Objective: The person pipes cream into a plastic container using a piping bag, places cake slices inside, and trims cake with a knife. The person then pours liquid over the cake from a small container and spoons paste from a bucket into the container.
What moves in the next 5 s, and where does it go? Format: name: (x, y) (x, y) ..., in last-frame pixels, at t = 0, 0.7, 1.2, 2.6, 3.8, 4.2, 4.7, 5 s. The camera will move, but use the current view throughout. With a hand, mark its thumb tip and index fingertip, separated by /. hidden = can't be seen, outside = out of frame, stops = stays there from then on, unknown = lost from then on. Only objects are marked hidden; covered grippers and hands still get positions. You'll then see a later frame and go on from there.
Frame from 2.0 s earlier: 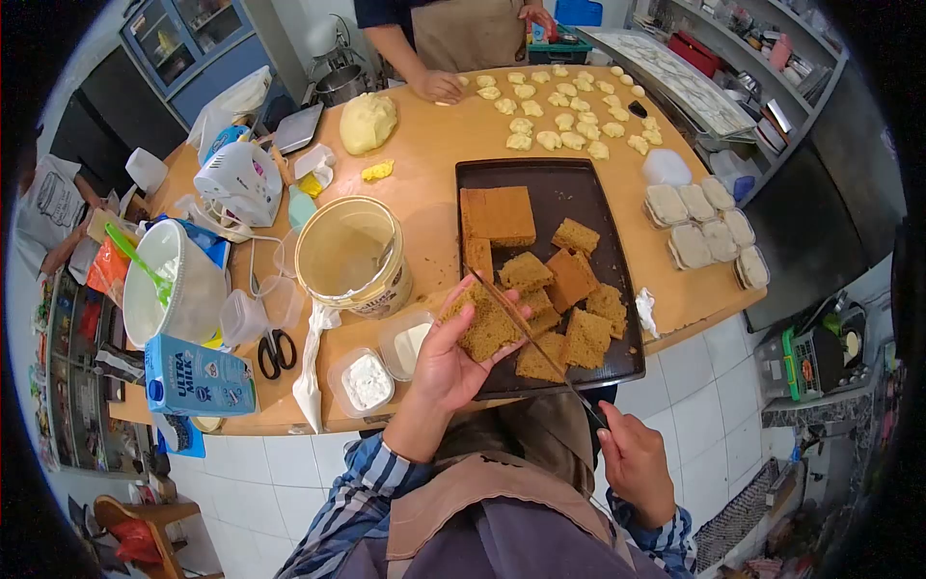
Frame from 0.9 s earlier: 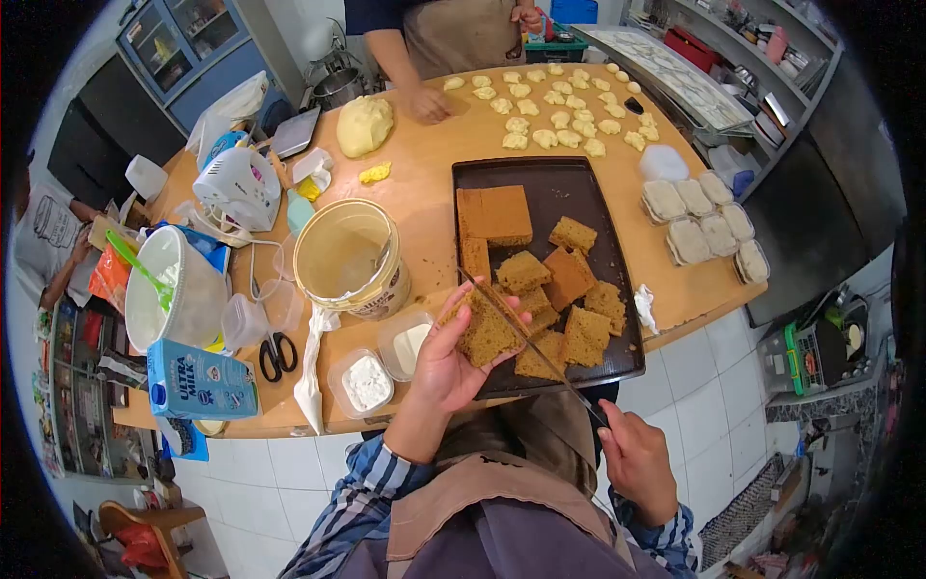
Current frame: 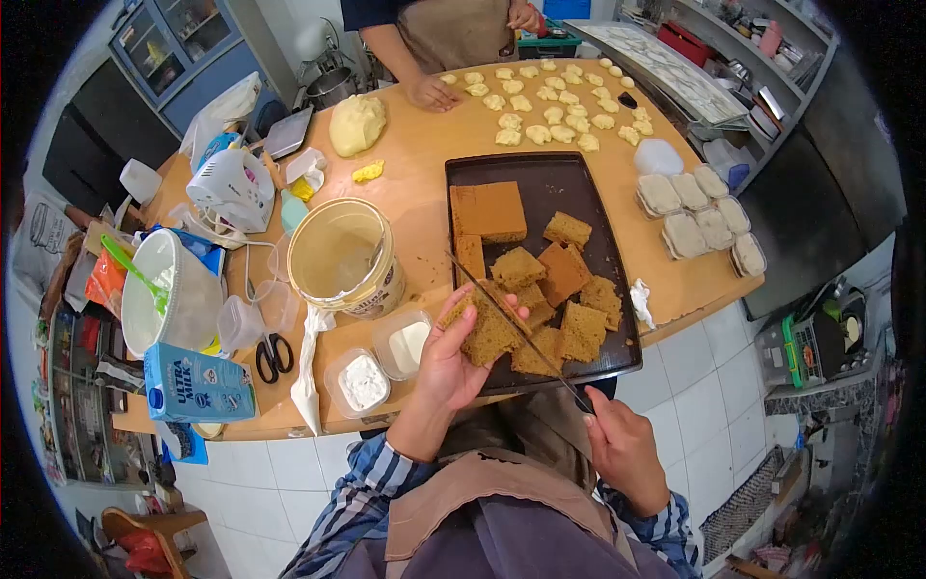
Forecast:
long serrated knife with black handle: (521, 330) (518, 326) (512, 318) (500, 315) (595, 238) (596, 241) (596, 241) hidden
square brown cake slice: (486, 326) (491, 335) (490, 337) (489, 346) (475, 356) (481, 350) (491, 343) (510, 348)
left hand: (472, 308)/(484, 286) (478, 314)/(497, 293) (477, 319)/(496, 296) (469, 329)/(493, 306) (426, 344)/(474, 316) (426, 333)/(481, 307) (440, 319)/(494, 303) (474, 320)/(519, 307)
right hand: (588, 420)/(591, 391) (581, 416)/(585, 387) (571, 407)/(572, 380) (552, 392)/(555, 369) (627, 292)/(636, 284) (595, 312)/(605, 288) (511, 336)/(514, 306) (518, 346)/(517, 311)

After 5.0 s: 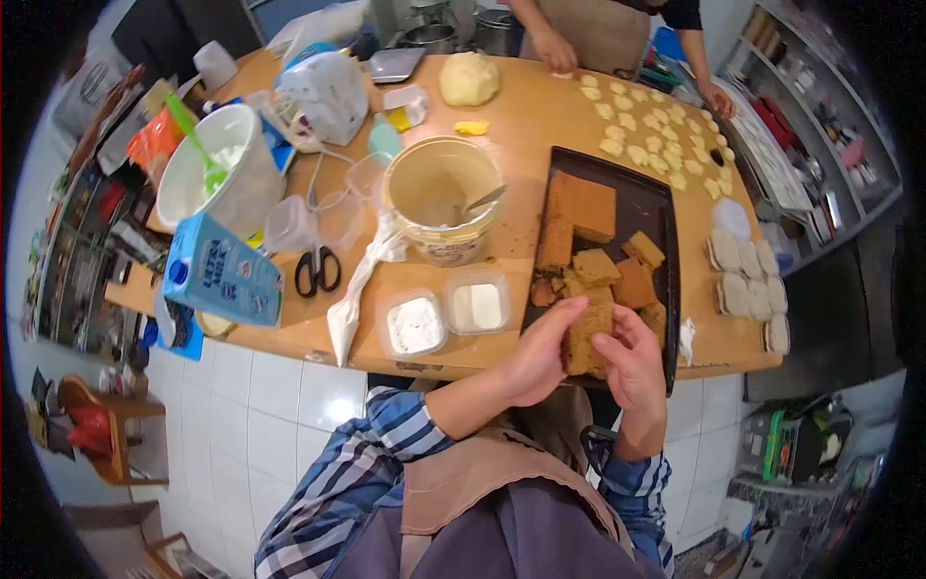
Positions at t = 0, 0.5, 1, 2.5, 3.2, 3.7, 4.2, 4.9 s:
square brown cake slice: (587, 336) (635, 316) (595, 329) (399, 322) stops
left hand: (572, 297)/(608, 301) (649, 333)/(618, 277) (421, 358)/(389, 305) (396, 360)/(354, 277) (395, 359)/(355, 280) (394, 359)/(358, 281) (398, 360)/(375, 295) (400, 359)/(378, 301)
right hand: (595, 337)/(599, 305) (651, 328)/(644, 304) (614, 339)/(604, 298) (403, 324)/(406, 278) (420, 322)/(413, 269) (426, 318)/(414, 283) (424, 310)/(403, 292) (431, 312)/(421, 301)

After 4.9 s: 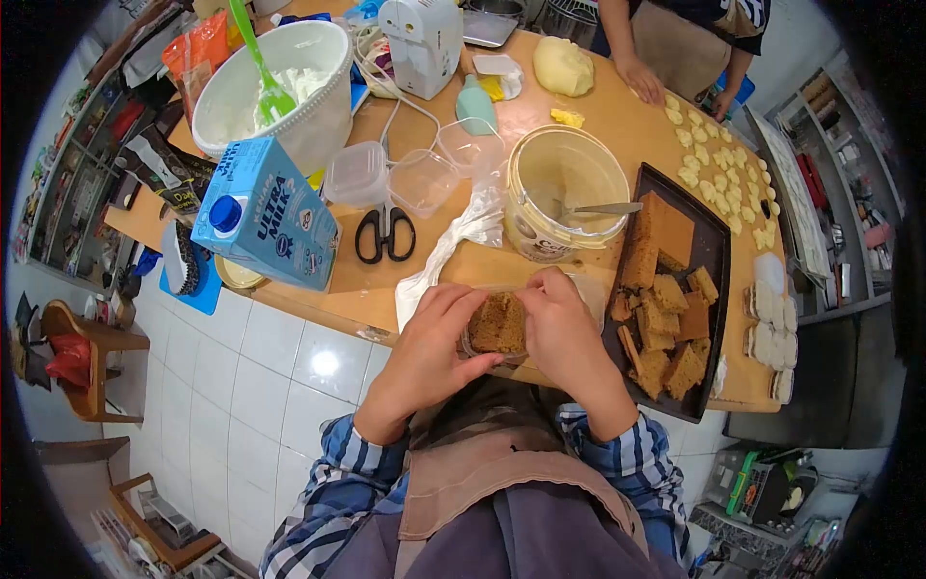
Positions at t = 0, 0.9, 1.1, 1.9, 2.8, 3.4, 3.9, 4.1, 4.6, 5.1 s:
square brown cake slice: (496, 324) (497, 328) (503, 341) (570, 352) (570, 351) (574, 352) (575, 344) (577, 349) (585, 364) (584, 372)
clear square plastic container with whipped cream: (495, 327) (499, 328) (503, 343) (570, 354) (570, 353) (574, 353) (575, 345) (577, 349) (585, 365) (585, 372)
left hand: (496, 360)/(486, 293) (497, 362)/(477, 275) (510, 380)/(474, 284) (518, 314)/(586, 312) (513, 314)/(582, 307) (520, 302)/(598, 310) (518, 292)/(601, 307) (521, 295)/(601, 316) (533, 302)/(609, 322) (547, 306)/(611, 325)
right hand: (534, 313)/(524, 298) (537, 337)/(549, 318) (549, 341)/(561, 312) (672, 361)/(693, 328) (643, 364)/(657, 321) (640, 356)/(643, 323) (644, 389)/(644, 348) (641, 393)/(635, 355) (625, 399)/(619, 355) (632, 382)/(627, 339)

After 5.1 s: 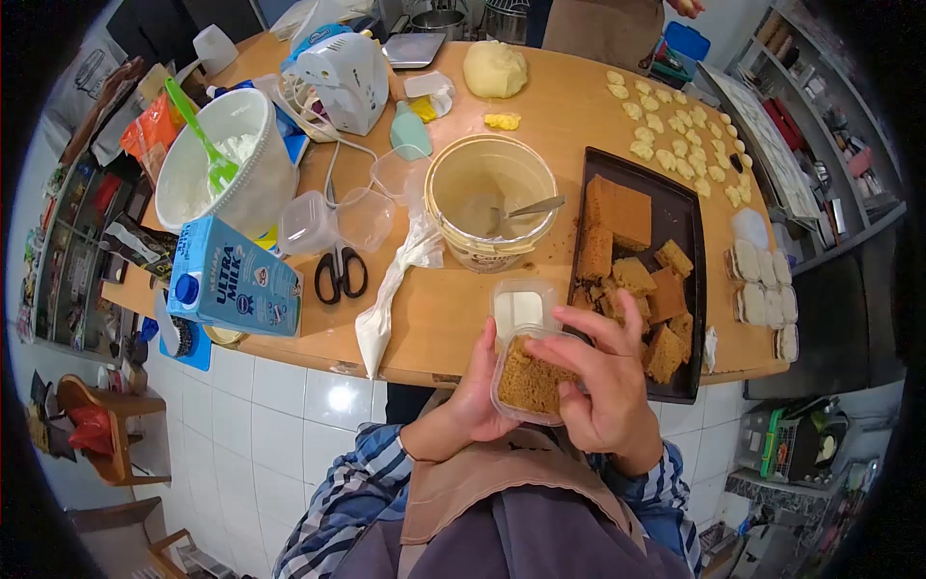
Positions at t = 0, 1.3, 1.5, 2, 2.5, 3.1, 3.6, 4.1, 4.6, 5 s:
left hand: (482, 319)/(558, 326) (492, 312)/(568, 320) (493, 314)/(568, 324) (494, 316)/(567, 322) (492, 316)/(568, 327) (497, 320)/(566, 328) (501, 324)/(573, 337) (508, 325)/(578, 338) (501, 323)/(575, 338) (486, 314)/(572, 327)
right hand: (572, 385)/(548, 344) (586, 372)/(574, 335) (577, 387)/(562, 352) (591, 375)/(581, 336) (594, 367)/(583, 330) (599, 373)/(588, 335) (594, 371)/(580, 332) (585, 376)/(572, 340) (598, 388)/(587, 358) (620, 383)/(618, 350)

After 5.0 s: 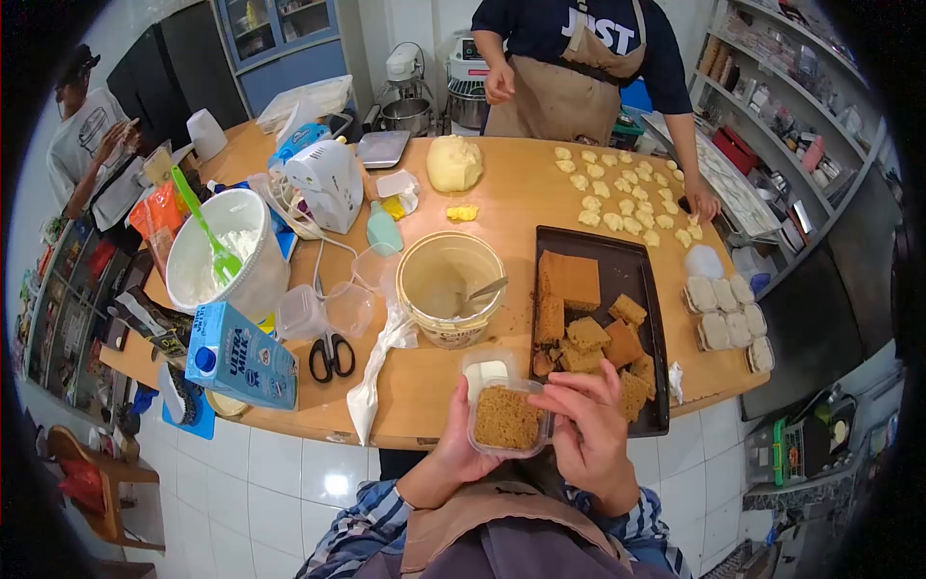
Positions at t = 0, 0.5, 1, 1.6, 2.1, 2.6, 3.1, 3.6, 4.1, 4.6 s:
square brown cake slice: (508, 418) (492, 403) (490, 410) (491, 426) (503, 436) (505, 431) (504, 427) (502, 425) (501, 424) (497, 417)
clear square plastic container with whipped cream: (509, 418) (492, 403) (490, 410) (491, 427) (503, 438) (505, 431) (504, 428) (502, 426) (501, 424) (497, 418)
left hand: (453, 379)/(525, 381) (436, 367)/(509, 366) (432, 374)/(509, 372) (432, 386)/(509, 387) (450, 399)/(520, 399) (461, 389)/(525, 393) (455, 386)/(524, 391) unknown
right hand: (565, 417)/(551, 388) (579, 412)/(569, 389) (578, 426)/(568, 402) (545, 458)/(520, 438) (536, 472)/(518, 432) (518, 450)/(506, 405) (536, 436)/(530, 385) (511, 442)/(496, 395) (527, 427)/(516, 381) (546, 429)/(535, 379)

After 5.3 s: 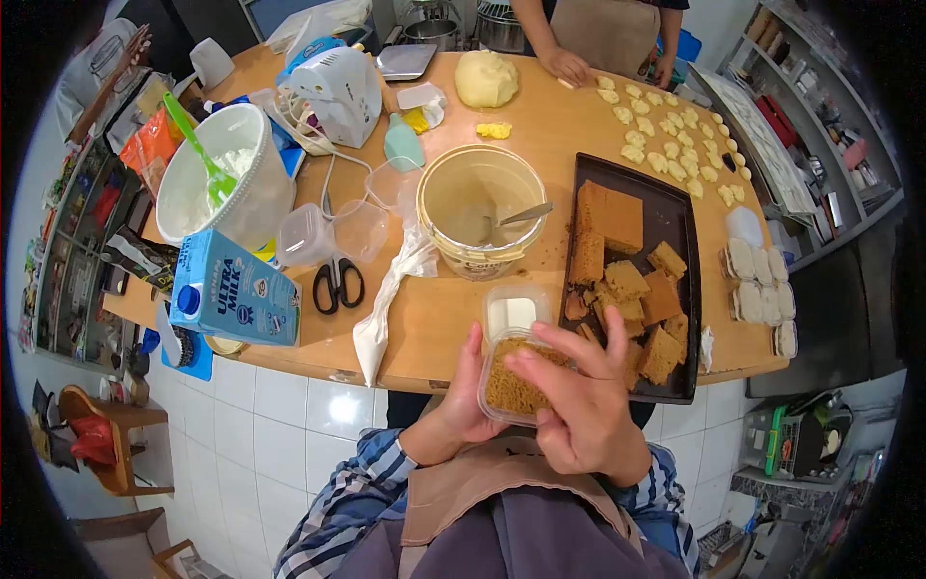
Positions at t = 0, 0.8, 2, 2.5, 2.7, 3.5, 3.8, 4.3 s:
square brown cake slice: (524, 378) (429, 356) (512, 369) stops
clear square plastic container with whipped cream: (524, 378) (429, 356) (512, 370) stops
clear square plastic container with milk: (515, 313) (517, 318) (581, 324) (574, 333) stops
left hand: (459, 326)/(542, 329) (369, 328)/(439, 317) (463, 327)/(533, 333) (469, 323)/(540, 330) stops
right hand: (550, 410)/(530, 359) (547, 326)/(553, 311) (620, 330)/(621, 312) (615, 339)/(618, 323) (615, 340)/(619, 323) (618, 349)/(630, 324) stops

